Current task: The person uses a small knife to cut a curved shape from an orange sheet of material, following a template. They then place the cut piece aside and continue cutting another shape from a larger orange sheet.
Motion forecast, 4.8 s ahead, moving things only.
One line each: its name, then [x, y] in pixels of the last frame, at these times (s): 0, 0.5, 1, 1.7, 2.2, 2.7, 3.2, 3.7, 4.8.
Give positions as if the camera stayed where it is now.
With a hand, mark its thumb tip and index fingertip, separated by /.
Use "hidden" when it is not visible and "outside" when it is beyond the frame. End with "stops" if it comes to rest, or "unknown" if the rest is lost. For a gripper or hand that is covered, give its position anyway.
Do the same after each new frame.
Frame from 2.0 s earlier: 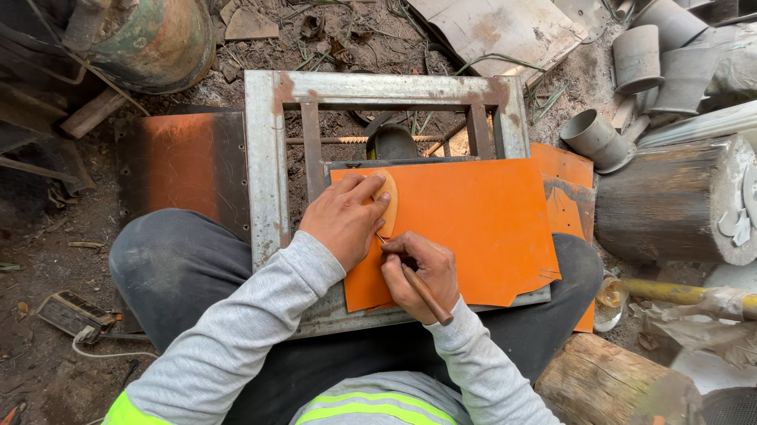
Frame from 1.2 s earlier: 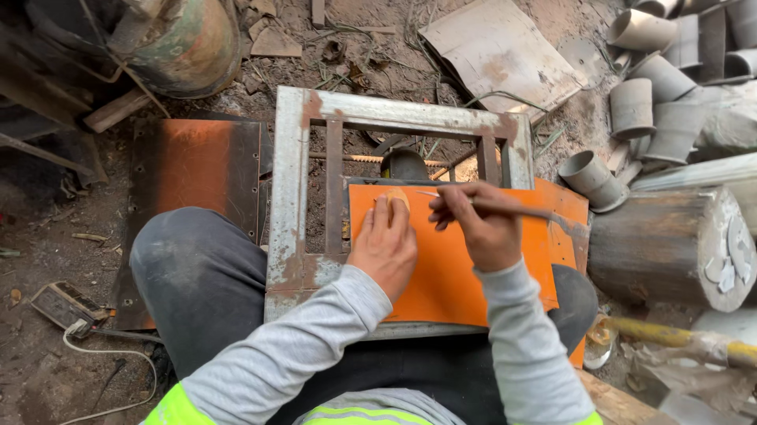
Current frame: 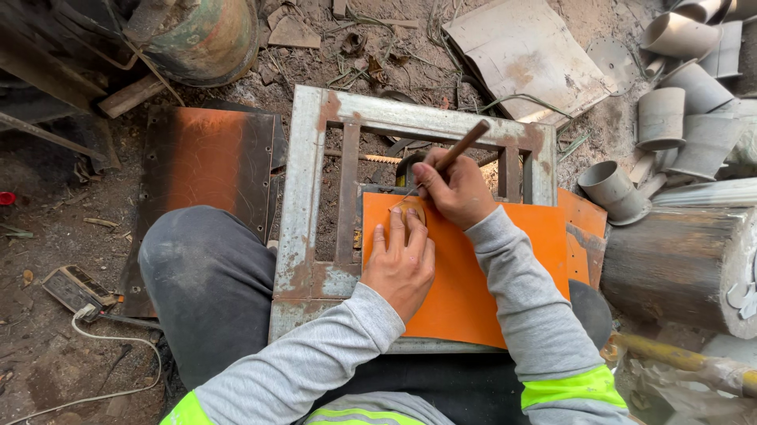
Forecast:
wooden-handled scribing knife: [448, 158] [473, 154] [454, 183] [429, 194] [408, 197] [544, 249] [547, 288] [466, 280] [460, 265]
small curved orange template: [409, 215] [410, 215] [408, 222] [405, 223] [406, 228] [376, 258] [384, 279] [444, 255] [437, 234]
left hand: [421, 256]/[412, 231] [420, 254]/[414, 230] [442, 256]/[432, 226] [439, 265]/[434, 236] [441, 262]/[439, 238] [373, 292]/[381, 279] [356, 307]/[366, 287] [421, 196]/[436, 189] [398, 209]/[426, 198]
right hand: [416, 168]/[423, 183] [441, 158]/[444, 173] [431, 195]/[433, 194] [412, 215]/[417, 216] [386, 196]/[387, 187] [530, 235]/[524, 225] [536, 272]/[532, 259] [442, 285]/[448, 265] [433, 268]/[435, 252]

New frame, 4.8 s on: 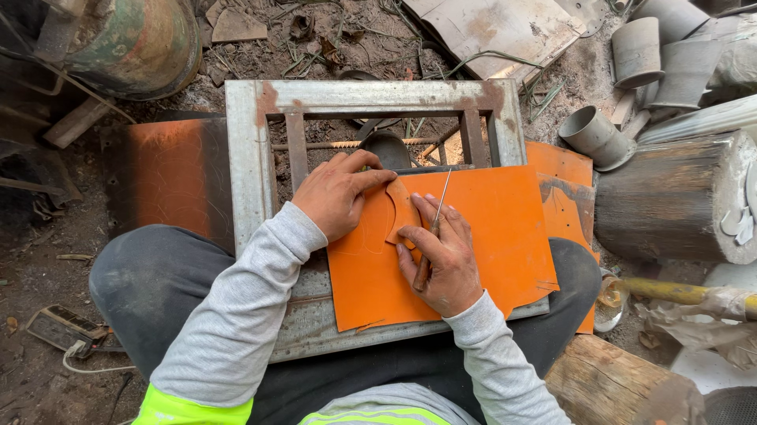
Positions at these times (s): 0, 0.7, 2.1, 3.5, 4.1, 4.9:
wooden-handled scribing knife: [431, 240] [430, 238] [431, 235] [458, 211] [457, 280] [436, 322]
left hand: [360, 192]/[388, 176] [358, 191]/[390, 176] [360, 192]/[388, 169] [409, 247]/[402, 202] stops
right hand: [403, 248]/[402, 231] [401, 247]/[401, 232] [400, 247]/[402, 231] [440, 200]/[431, 199] [446, 267]/[439, 265] [429, 304]/[422, 300]

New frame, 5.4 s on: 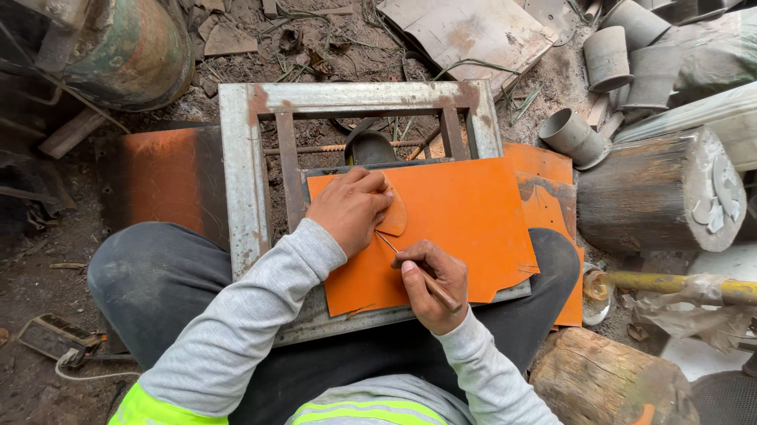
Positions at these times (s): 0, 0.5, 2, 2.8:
wooden-handled scribing knife: [425, 277] [423, 270] [399, 166] [386, 163]
left hand: [383, 209]/[387, 198] [370, 215]/[386, 193] [417, 243]/[408, 219] [416, 245]/[408, 227]
right hand: [409, 261]/[403, 258] [406, 258]/[402, 256] [383, 180]/[387, 185] [375, 179]/[384, 178]

